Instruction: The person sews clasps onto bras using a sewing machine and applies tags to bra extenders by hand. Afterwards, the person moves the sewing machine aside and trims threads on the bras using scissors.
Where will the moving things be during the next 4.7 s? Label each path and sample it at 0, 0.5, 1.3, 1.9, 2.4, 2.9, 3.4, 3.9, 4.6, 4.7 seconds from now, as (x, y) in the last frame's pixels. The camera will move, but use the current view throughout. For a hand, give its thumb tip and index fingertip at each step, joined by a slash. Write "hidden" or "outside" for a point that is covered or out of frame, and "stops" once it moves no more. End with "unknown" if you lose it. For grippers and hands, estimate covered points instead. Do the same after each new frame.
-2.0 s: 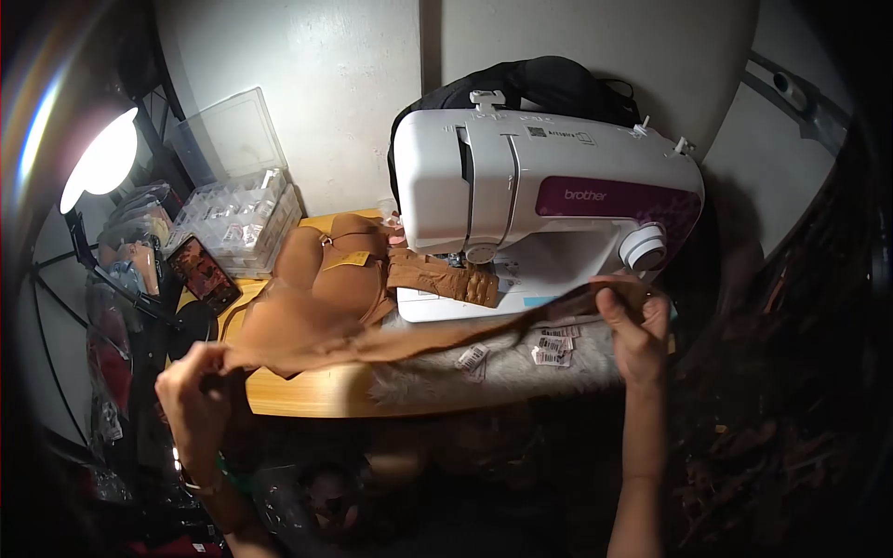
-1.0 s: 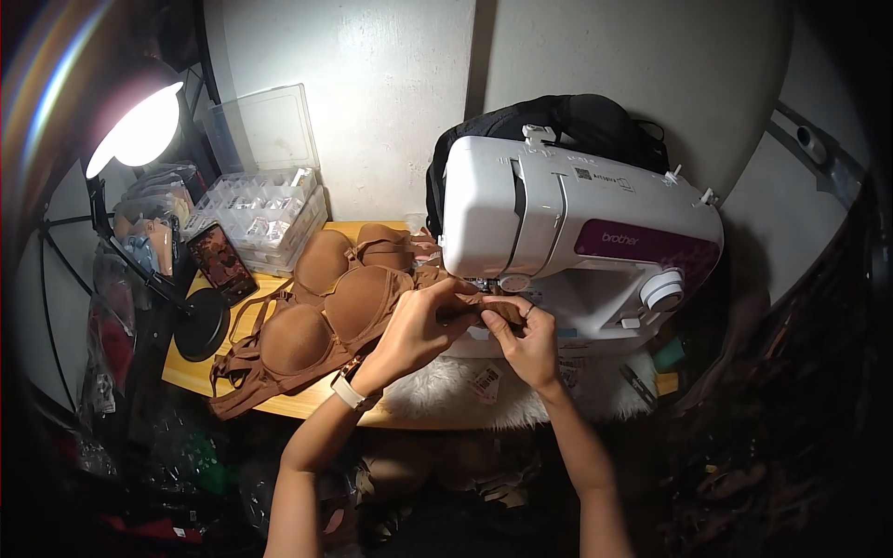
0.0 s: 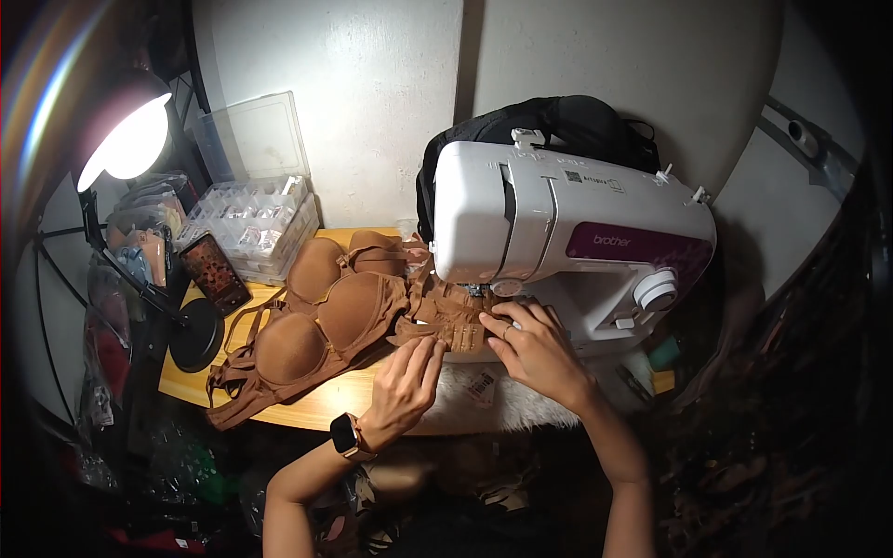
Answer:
right hand: (494, 344)/(486, 318) (491, 339)/(485, 315) (492, 337)/(487, 314) (490, 331)/(486, 311) (490, 327)/(483, 309) (490, 319)/(487, 309) (488, 314)/(489, 309) (490, 319)/(492, 312) (493, 313)/(492, 299) (493, 312)/(490, 299)

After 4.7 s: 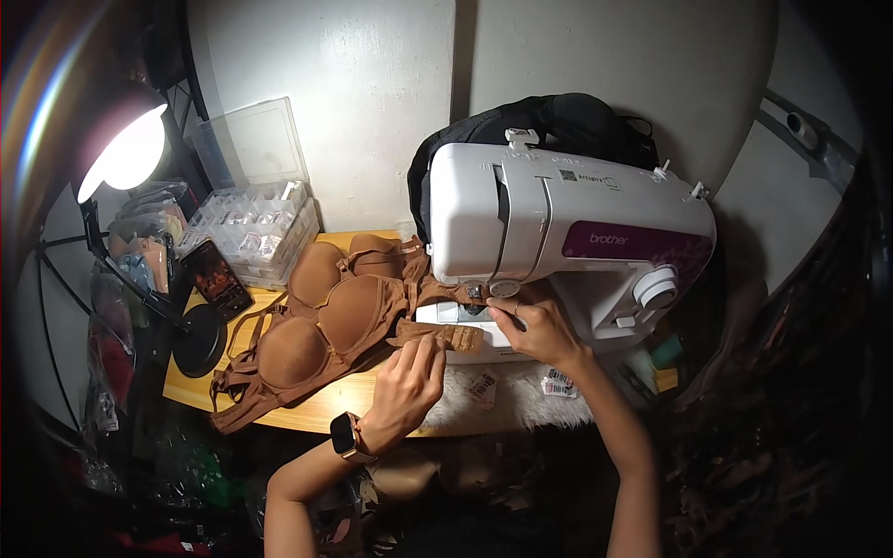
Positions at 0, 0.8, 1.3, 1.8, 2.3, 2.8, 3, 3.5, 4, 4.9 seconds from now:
brown padded bra: (322, 332) (327, 333) (326, 333) (327, 333) (326, 334) (328, 300) (339, 268) (353, 273) (379, 221) (361, 260)
left hand: (430, 368)/(433, 337) (464, 339)/(470, 314) (464, 337)/(470, 308) (462, 334)/(471, 301) (401, 355)/(403, 324) (310, 353)/(305, 325) (323, 264)/(329, 235) (338, 284)/(338, 274) (355, 243)/(371, 192) (413, 263)/(430, 259)
right hand: (493, 313)/(489, 299) (504, 313)/(506, 304) (495, 317)/(496, 301) (496, 320)/(495, 307) (494, 319)/(491, 303) (496, 317)/(493, 300) (494, 320)/(491, 303) (498, 314)/(499, 300) (504, 311)/(507, 299) (524, 408)/(508, 387)

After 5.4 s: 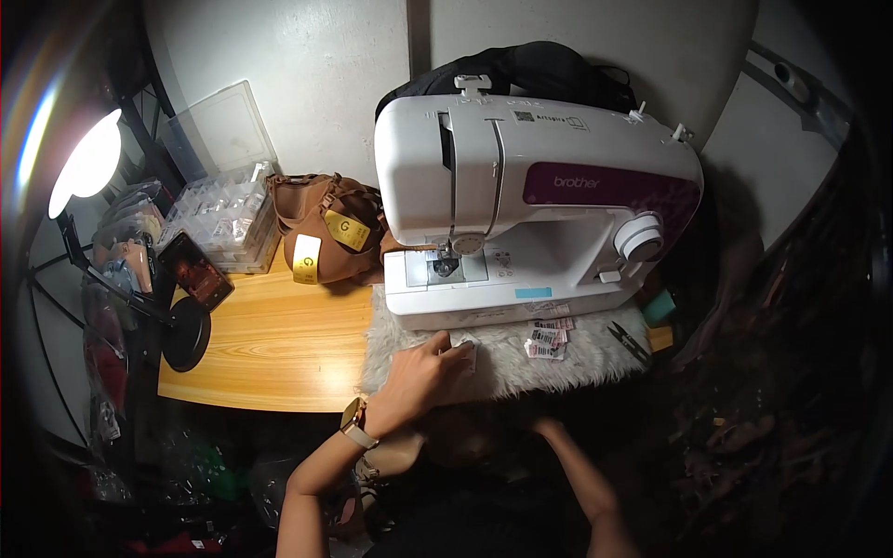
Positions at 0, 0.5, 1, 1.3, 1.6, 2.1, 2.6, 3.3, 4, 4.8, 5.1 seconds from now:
beige padded bra: hidden hidden hidden hidden (480, 448) (479, 428) (465, 456) (469, 448) (471, 452) stops
small barcode label: (462, 352) (476, 348) (477, 413) (486, 441) (494, 440) (509, 438) (525, 436) hidden hidden (514, 419) (517, 417)
left hand: (461, 362)/(467, 349) (458, 366)/(465, 353) (466, 422)/(475, 409) (482, 445)/(484, 436) (463, 446)/(467, 439) (449, 434)/(445, 432) (523, 439)/(519, 430) (498, 408)/(477, 397) (501, 413)/(481, 397) (506, 419)/(486, 397) (508, 411)/(487, 389)
right hand: (507, 412)/(506, 398) (512, 417)/(515, 398) (571, 405)/(580, 403) (551, 417)/(560, 415) (502, 429)/(508, 426) (595, 433)/(602, 425) (547, 408)/(541, 399) (522, 407)/(528, 402) (523, 396)/(524, 395) (514, 408)/(519, 404) (507, 405)/(509, 401)

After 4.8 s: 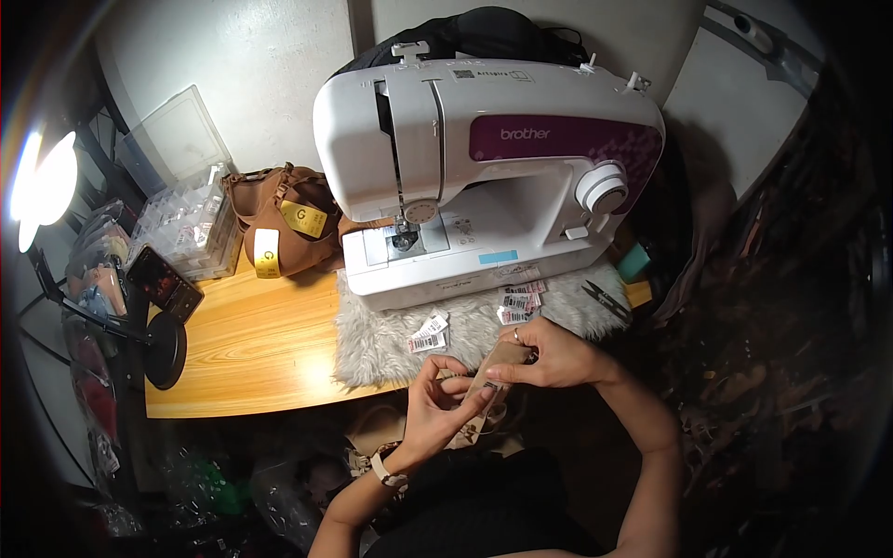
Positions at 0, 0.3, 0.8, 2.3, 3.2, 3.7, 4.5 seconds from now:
beige padded bra: (458, 432) (460, 432) (460, 432) (236, 258) (257, 272) stops
left hand: (486, 391)/(463, 370) (487, 382)/(462, 362) (492, 387)/(466, 365) (219, 285)/(211, 263) (408, 258)/(401, 243) (408, 251)/(399, 238) (509, 326)/(511, 319)
right hand: (491, 378)/(497, 373) (484, 376)/(487, 372) (494, 377)/(496, 373) (420, 260)/(418, 255) (455, 204)/(441, 183) (446, 197)/(436, 178) (535, 414)/(525, 416)

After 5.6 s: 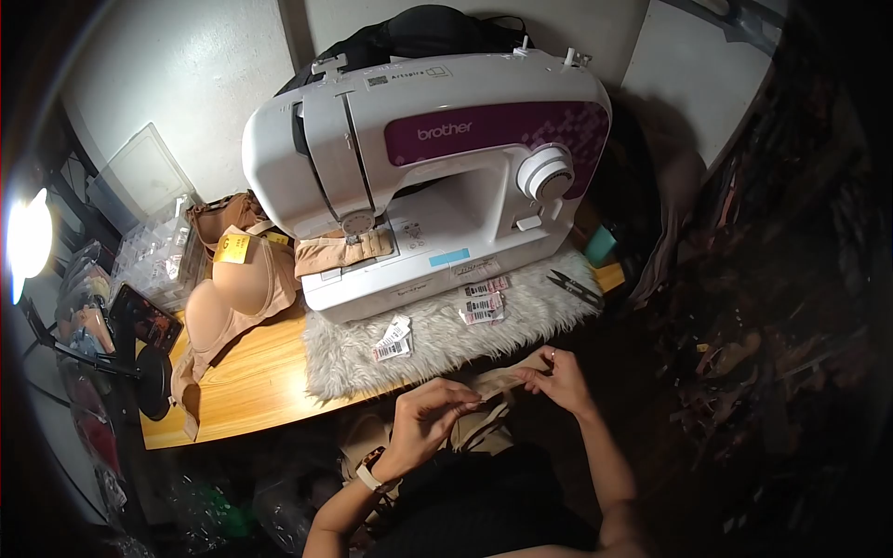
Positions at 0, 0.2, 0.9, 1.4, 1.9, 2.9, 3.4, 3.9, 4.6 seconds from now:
beige padded bra: (467, 425) (454, 432) (438, 434) (446, 437) (441, 434) (448, 432) (431, 421) (194, 363) (221, 317)
small barcode label: (474, 403) (476, 407) hidden hidden (474, 398) (461, 401) (480, 385) hidden hidden
left hand: (470, 404)/(474, 397) (464, 404)/(464, 399) (445, 389)/(423, 372) (450, 395)/(433, 374) (453, 391)/(432, 370) (457, 392)/(438, 365) (455, 442)/(456, 385) (146, 389)/(138, 378) (262, 366)/(251, 329)
right hand: (518, 370)/(523, 368) (491, 377)/(485, 375) (471, 385)/(477, 377) (455, 384)/(459, 379) (474, 364)/(473, 359) (460, 379)/(465, 374) (490, 370)/(486, 359) (436, 285)/(430, 272) (374, 270)/(369, 261)

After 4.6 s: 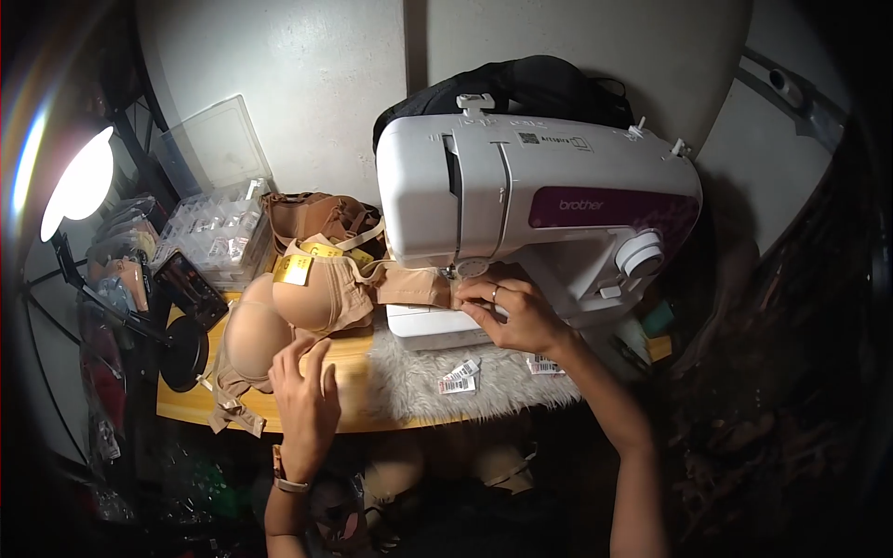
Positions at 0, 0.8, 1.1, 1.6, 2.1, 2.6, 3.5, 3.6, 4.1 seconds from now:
small barcode label: (544, 365) (555, 355) (542, 379) (519, 432) (498, 444) (507, 449) hidden hidden hidden
left hand: (326, 375)/(325, 338) (542, 379)/(542, 364) (533, 397)/(534, 383) (510, 431)/(513, 424) (492, 444)/(495, 437) (501, 451)/(502, 443) (508, 434)/(489, 422) (500, 425)/(479, 414) (507, 432)/(489, 418)
right hand: (466, 309)/(463, 299) (537, 429)/(538, 424) (541, 428)/(542, 421) (562, 439)/(560, 427) (529, 452)/(530, 443) (557, 419)/(564, 421) (524, 419)/(526, 407) (523, 433)/(529, 417) (537, 410)/(537, 407)

